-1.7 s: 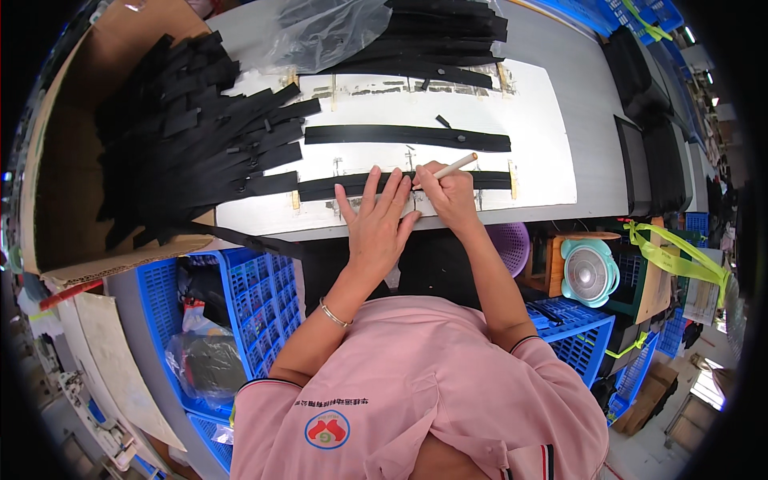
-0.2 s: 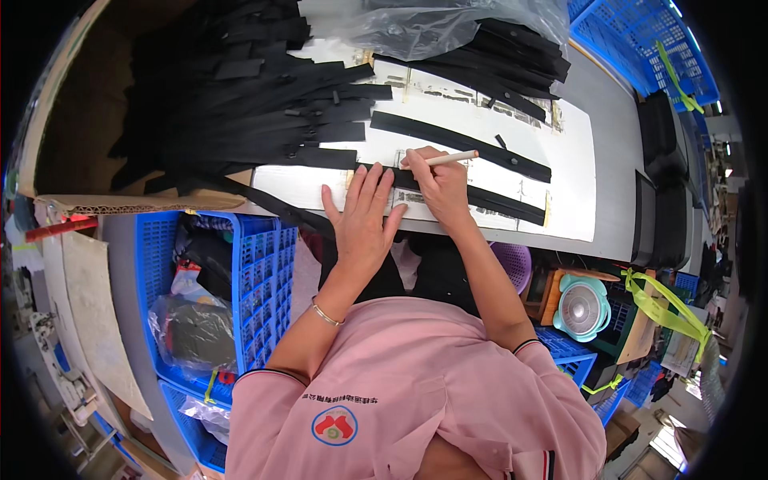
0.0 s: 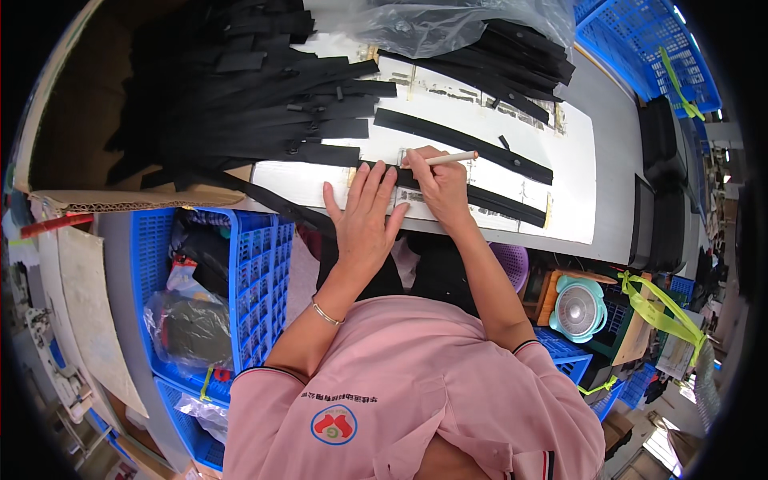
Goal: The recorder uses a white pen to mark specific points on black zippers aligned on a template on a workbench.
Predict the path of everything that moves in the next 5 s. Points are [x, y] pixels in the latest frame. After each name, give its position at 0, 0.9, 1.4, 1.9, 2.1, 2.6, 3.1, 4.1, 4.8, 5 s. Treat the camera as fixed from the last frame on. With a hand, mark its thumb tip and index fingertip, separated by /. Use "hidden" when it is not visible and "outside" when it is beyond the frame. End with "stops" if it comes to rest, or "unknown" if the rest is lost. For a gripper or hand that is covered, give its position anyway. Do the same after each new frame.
white marking pen: [442, 158] [446, 166] [450, 178] [434, 180] [440, 184] [488, 198] [484, 216] [529, 241] [447, 175] [442, 175]
black zipper: [456, 192] [456, 187] [456, 188] [457, 188] [460, 186] [467, 151] [484, 127] stops
black zipper: [466, 140] [466, 140] [466, 140] [466, 140] [466, 140] [471, 137] [482, 108] stops
black zipper: [259, 193] [259, 193] [259, 193] [259, 193] [259, 193] [259, 193] [335, 198] [457, 190] stops
left hand: [402, 207]/[392, 172] [402, 206]/[392, 171] [403, 207]/[392, 173] [402, 207]/[391, 171] [405, 207]/[393, 172] [303, 235]/[311, 201] [401, 200]/[405, 182] [401, 212]/[392, 179] stops
right hand: [408, 155]/[405, 162] [422, 148]/[419, 142] [419, 169]/[410, 177] [404, 175]/[404, 181] [408, 182]/[406, 186] [479, 176]/[480, 154] [480, 193]/[492, 170] [521, 227]/[540, 205] [419, 167]/[411, 167] [413, 167]/[407, 168]

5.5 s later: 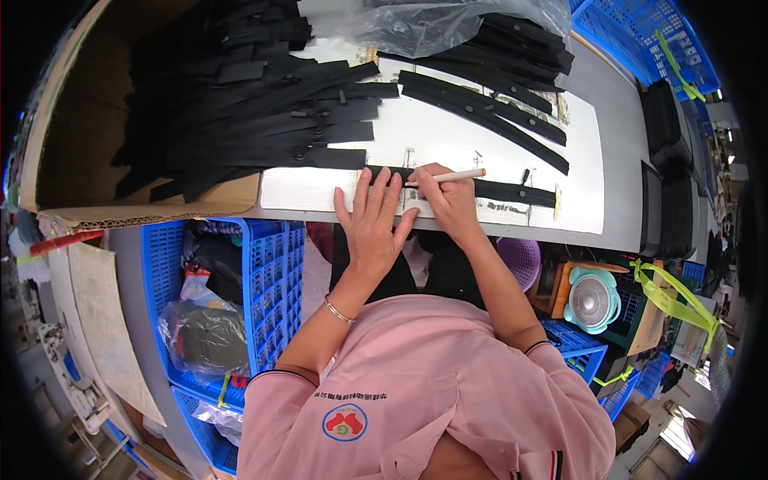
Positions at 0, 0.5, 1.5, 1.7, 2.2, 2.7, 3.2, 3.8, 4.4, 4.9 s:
white marking pen: [448, 176] [482, 183] [506, 186] [504, 184] [533, 198] [525, 241] [561, 202] [549, 198] [559, 205] [569, 201]
black zipper: [462, 187] [462, 186] [466, 187] [466, 187] [465, 185] [470, 188] [467, 186] [465, 187] [462, 187] [475, 132]
left hand: [411, 212]/[397, 178] [408, 213]/[396, 179] [459, 221]/[456, 189] unknown
right hand: [419, 172]/[414, 179] [457, 174]/[444, 183] [486, 172]/[476, 180] [483, 177]/[473, 187] [508, 185]/[498, 188] [519, 217]/[534, 201] [541, 189]/[535, 189] [532, 188]/[524, 192] [541, 196]/[531, 204] [555, 187]/[542, 191]

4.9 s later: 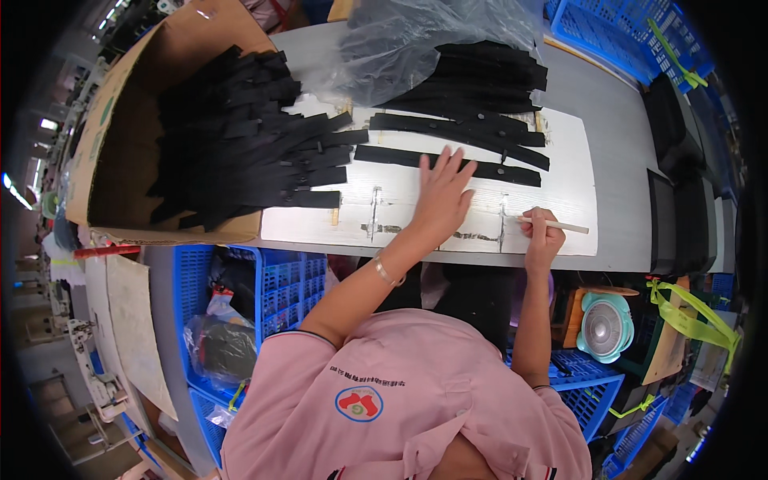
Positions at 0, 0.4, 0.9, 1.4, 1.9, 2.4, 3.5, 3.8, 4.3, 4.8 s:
white marking pen: [553, 223] [550, 219] [548, 226] [511, 263] [525, 267] [440, 217] [412, 214] [466, 219] [480, 218] [479, 221]
black zipper: [270, 202] [263, 203] [353, 219] [422, 218] [432, 217] stops
left hand: [463, 193]/[469, 165] [321, 211]/[321, 190] [437, 206]/[438, 199] [458, 229]/[463, 210] [381, 235]/[373, 208] [383, 236]/[373, 207] [383, 236]/[372, 206] [381, 237]/[369, 207] [412, 245]/[403, 211] [429, 250]/[428, 219]
right hand: [537, 209]/[525, 215] [535, 205]/[523, 211] [530, 209]/[524, 199] [506, 246]/[516, 223] [523, 245]/[530, 225] [408, 207]/[403, 203] [384, 214]/[384, 218] [434, 209]/[426, 216] [454, 206]/[449, 213] [450, 209]/[448, 216]

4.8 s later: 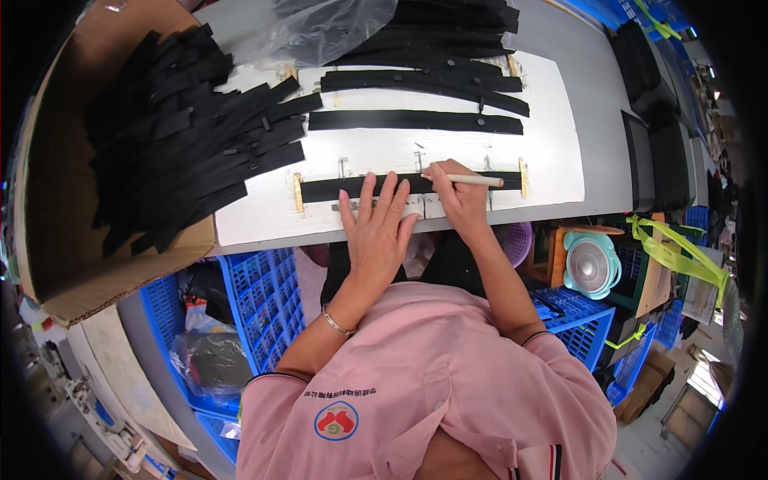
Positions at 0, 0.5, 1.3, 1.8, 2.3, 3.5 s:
white marking pen: [463, 179] [467, 184] [515, 175] [514, 177] [537, 186] [524, 199]
black zipper: [412, 184] [413, 182] [413, 182] [412, 182] [415, 170] [415, 116]
left hand: [411, 218]/[405, 184] [409, 218]/[402, 185] [473, 191]/[474, 178] [469, 187]/[469, 178] [453, 190]/[456, 161] [416, 174]/[416, 165]
right hand: [430, 169]/[427, 177] [439, 181]/[436, 192] [493, 166]/[486, 170] [491, 171]/[484, 180] [515, 172]/[502, 180] [504, 169]/[497, 157]

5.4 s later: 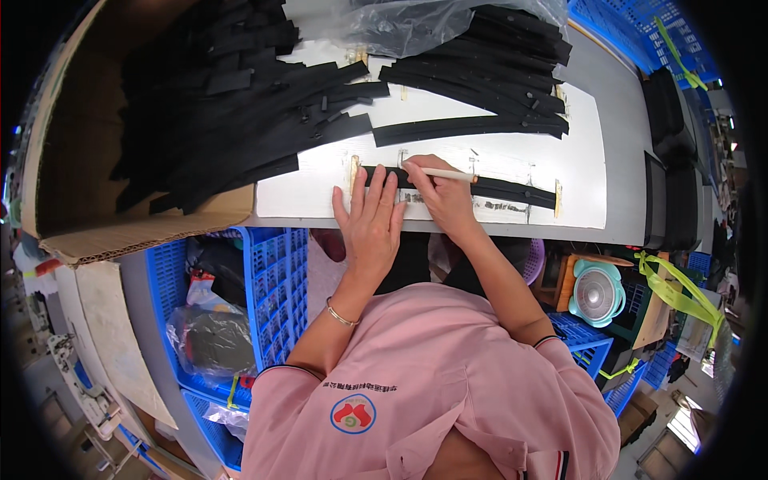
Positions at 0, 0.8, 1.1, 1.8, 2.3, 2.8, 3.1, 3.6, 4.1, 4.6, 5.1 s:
white marking pen: [440, 173] [490, 188] [510, 184] [506, 188] [532, 197] [555, 195] [549, 193] [546, 195] [568, 207] [565, 209] [526, 186]
black zipper: [460, 184] [457, 185] [458, 185] [455, 186] [456, 185] [454, 185] [452, 187] [451, 186] [454, 166] [472, 120] [472, 120]
left hand: [399, 204]/[392, 177] [393, 204]/[388, 178] [397, 206]/[388, 177] [458, 211]/[457, 187] [452, 210]/[453, 186] [499, 209]/[503, 189] [512, 200]/[513, 188] [510, 199]/[511, 187] [505, 190]/[510, 165] [418, 105]/[410, 86] [322, 139]/[306, 120]
right hand: [408, 167]/[407, 165] [456, 178]/[447, 183] [485, 172]/[476, 175] [478, 178]/[473, 182] [507, 186]/[499, 194] [537, 181]/[526, 184] [530, 181]/[523, 181] [527, 186]/[520, 192] [549, 191]/[536, 199] [546, 185]/[536, 179] [519, 174]/[529, 149]

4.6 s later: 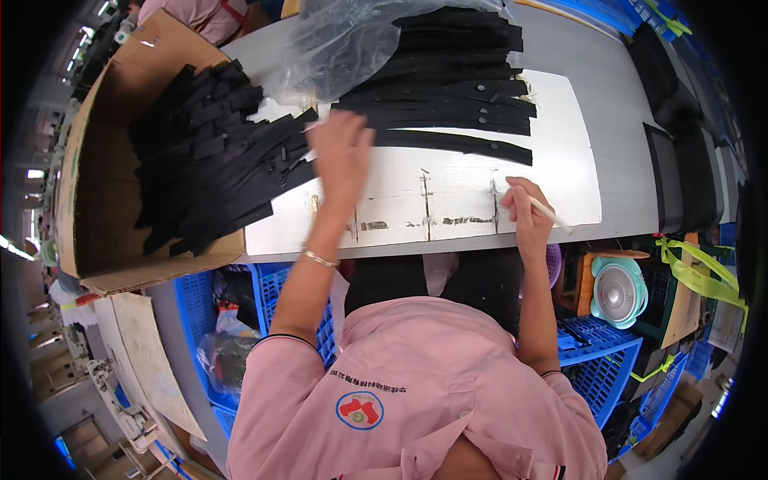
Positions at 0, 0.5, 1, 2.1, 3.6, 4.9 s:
white marking pen: [544, 210] [497, 193] [506, 203] [520, 236] [401, 202] [469, 198]
black zipper: hidden [252, 187] [321, 185] [422, 203] stops
left hand: [370, 136]/[361, 119] [294, 183]/[279, 169] [369, 188]/[363, 173] [361, 236]/[329, 204] [376, 238]/[356, 211] [399, 232]/[387, 205]
right hand: [517, 188]/[507, 183] [489, 181]/[492, 153] [495, 187]/[504, 164] [507, 223]/[517, 197] [369, 206]/[370, 207] [438, 192]/[437, 196]

